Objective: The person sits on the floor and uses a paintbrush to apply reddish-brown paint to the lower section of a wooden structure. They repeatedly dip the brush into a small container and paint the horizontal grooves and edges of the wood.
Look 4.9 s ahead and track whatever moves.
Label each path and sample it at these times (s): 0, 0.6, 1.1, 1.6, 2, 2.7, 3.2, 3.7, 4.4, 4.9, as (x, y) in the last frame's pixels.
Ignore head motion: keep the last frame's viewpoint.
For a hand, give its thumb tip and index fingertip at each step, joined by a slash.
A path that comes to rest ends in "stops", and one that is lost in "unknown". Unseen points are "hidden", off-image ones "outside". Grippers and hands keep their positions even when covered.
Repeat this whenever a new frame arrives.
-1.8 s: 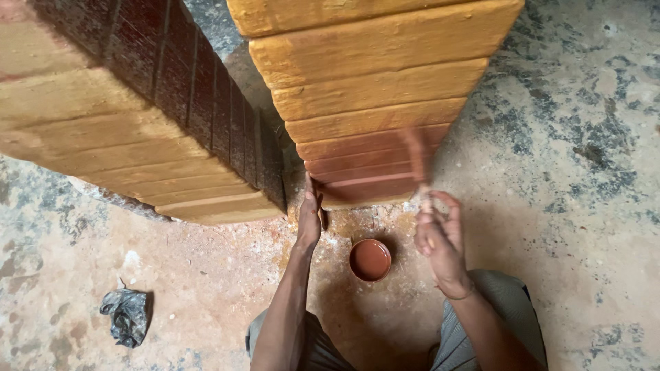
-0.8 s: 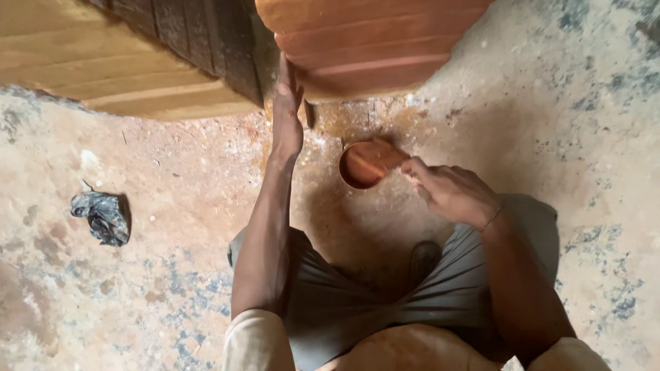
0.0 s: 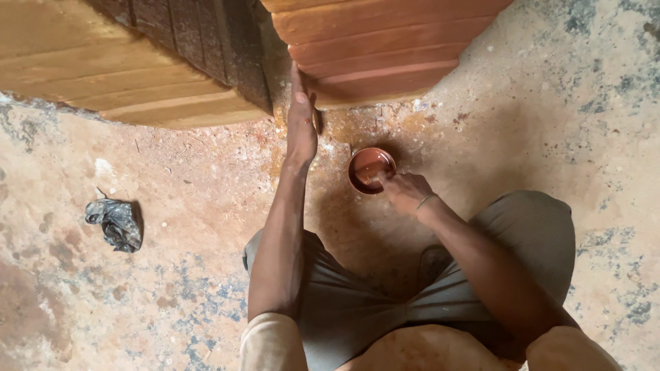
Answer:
wooden-handled paintbrush: (379, 175) (385, 170) (387, 168) (384, 175) (381, 168) (548, 70) (337, 100) (506, 45) (370, 90) (431, 88)
left hand: (298, 97)/(291, 59) (300, 99)/(292, 62) (301, 97)/(291, 60) (296, 92)/(290, 58) (295, 93)/(293, 64) (293, 99)/(295, 69) (291, 105)/(297, 79) (298, 101)/(302, 79) (296, 107)/(305, 84) (301, 107)/(303, 88)
right hand: (392, 187)/(386, 180) (408, 183)/(403, 173) (416, 182)/(412, 174) (416, 186)/(404, 174) (415, 182)/(398, 166) (507, 126)/(530, 97) (353, 163)/(350, 132) (477, 138)/(491, 107) (391, 155)/(388, 121) (413, 142)/(426, 116)

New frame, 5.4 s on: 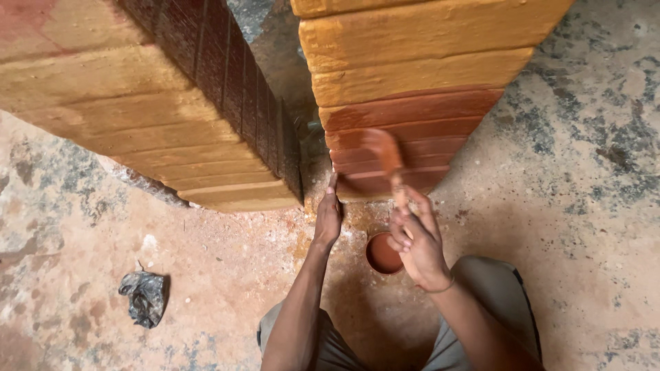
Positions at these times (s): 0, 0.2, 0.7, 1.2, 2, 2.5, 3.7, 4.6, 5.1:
wooden-handled paintbrush: (394, 171) (440, 184) (342, 185) (420, 180) (336, 196) (522, 160) (510, 171) (509, 186) (361, 206)
left hand: (328, 192)/(334, 183) (329, 187)/(333, 174) (349, 203)/(334, 178) (349, 204)/(332, 180) (362, 201)/(341, 174) (358, 202)/(330, 173) (356, 202)/(330, 173) (350, 194)/(327, 170) (330, 185)/(326, 170)
right hand: (403, 214)/(402, 190) (421, 227)/(434, 206) (352, 226)/(350, 208) (419, 225)/(424, 207) (368, 241)/(360, 219) (500, 207)/(509, 186) (499, 217)/(511, 197) (500, 219)/(489, 210) (383, 238)/(374, 228)

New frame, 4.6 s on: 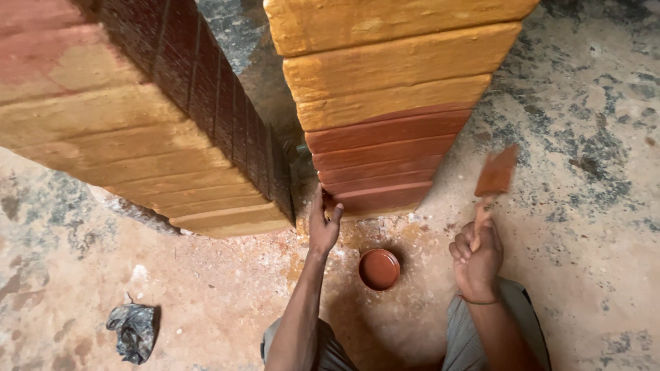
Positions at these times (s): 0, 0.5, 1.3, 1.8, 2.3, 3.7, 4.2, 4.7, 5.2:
wooden-handled paintbrush: (490, 190) (354, 215) (399, 205) (429, 202) (369, 215) (474, 192) (359, 210) (432, 187) (364, 186)
left hand: (342, 204)/(319, 183) (323, 197)/(319, 182) (329, 197)/(319, 183) (320, 196)/(319, 183) (321, 196)/(318, 182) (321, 196)/(318, 182) (322, 198)/(316, 183) (325, 198)/(318, 182) (316, 201)/(318, 184)
right hand: (483, 221)/(473, 214) (376, 245)/(367, 236) (400, 231)/(393, 226) (427, 227)/(422, 225) (387, 239)/(378, 236) (463, 215)/(461, 210) (385, 241)/(376, 223) (423, 219)/(427, 207) (378, 221)/(373, 203)

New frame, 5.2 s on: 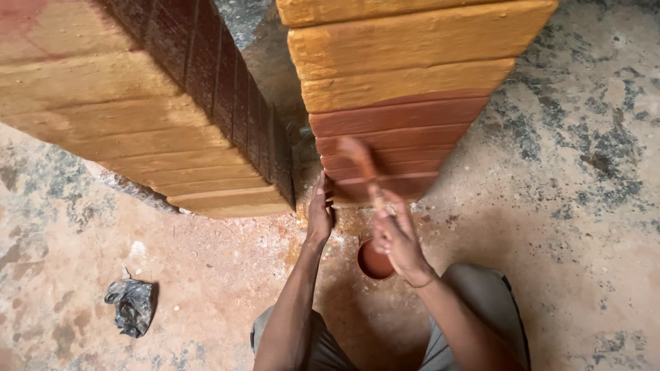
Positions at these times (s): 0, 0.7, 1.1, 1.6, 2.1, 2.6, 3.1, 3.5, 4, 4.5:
wooden-handled paintbrush: (369, 175) (340, 198) (415, 184) (350, 200) (436, 189) (359, 207) (397, 200) (409, 196) (391, 199) (460, 200)
left hand: (319, 188)/(321, 171) (310, 188)/(324, 171) (307, 188)/(323, 170) (306, 187)/(322, 174) (307, 185)/(320, 172) (303, 182)/(320, 170) (311, 181)/(323, 168) (308, 180)/(321, 169) (315, 178)/(317, 177) (317, 186)/(315, 182)
right hand: (382, 213)/(378, 194) (357, 230)/(354, 216) (410, 220)/(411, 206) (352, 235)/(357, 212) (416, 220)/(428, 209) (364, 237)/(366, 217) (387, 233)/(394, 212) (400, 228)/(407, 214) (392, 233)/(396, 214) (450, 227)/(456, 216)

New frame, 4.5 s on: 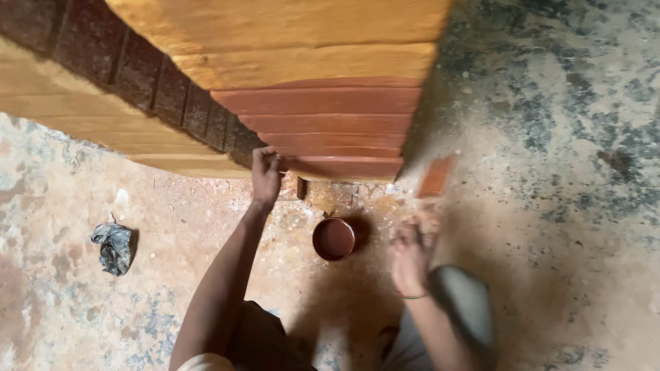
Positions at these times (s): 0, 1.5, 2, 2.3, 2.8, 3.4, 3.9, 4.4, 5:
wooden-handled paintbrush: (430, 193) (291, 194) (394, 186) (282, 200) (386, 193) (311, 202) (350, 285) (346, 275) (372, 284)
small round paint container: (333, 239) (333, 239) (333, 239) (333, 239) (333, 239) (341, 238) (339, 276) (337, 268) (337, 268)
left hand: (275, 156)/(274, 151) (223, 159)/(238, 142) (261, 167)/(278, 151) (217, 164)/(236, 145) (309, 237)/(311, 216) (326, 250)/(324, 225) (320, 283)/(326, 261) (282, 188)/(276, 164) (282, 165)/(280, 144)
right hand: (411, 222)/(423, 210) (295, 230)/(296, 209) (372, 213)/(387, 203) (295, 232)/(296, 211) (368, 216)/(381, 204) (340, 231)/(331, 210) (377, 299)/(359, 287) (371, 297)/(361, 282) (399, 311)/(389, 297)

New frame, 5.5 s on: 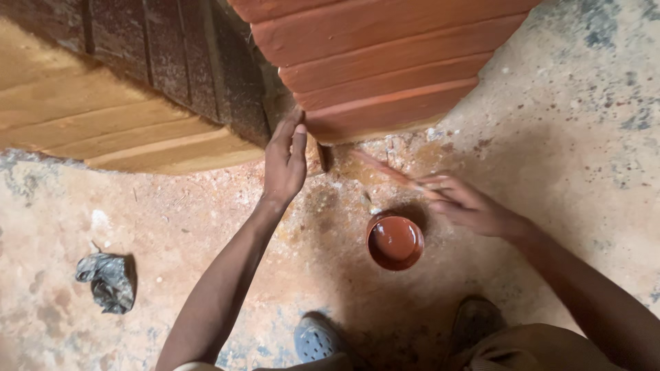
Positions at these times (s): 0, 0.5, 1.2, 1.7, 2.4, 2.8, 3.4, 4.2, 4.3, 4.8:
wooden-handled paintbrush: (402, 178) (494, 143) (336, 176) (506, 154) (381, 145) (474, 151) (385, 151) (342, 165) (348, 159) (429, 157)
right hand: (436, 206)/(422, 184) (493, 180)/(497, 160) (367, 204)/(362, 191) (500, 185)/(509, 168) (401, 171)/(397, 156) (475, 179)/(472, 177) (406, 178)/(399, 161) (369, 192)/(363, 180) (371, 180)/(366, 168) (448, 178)/(445, 166)

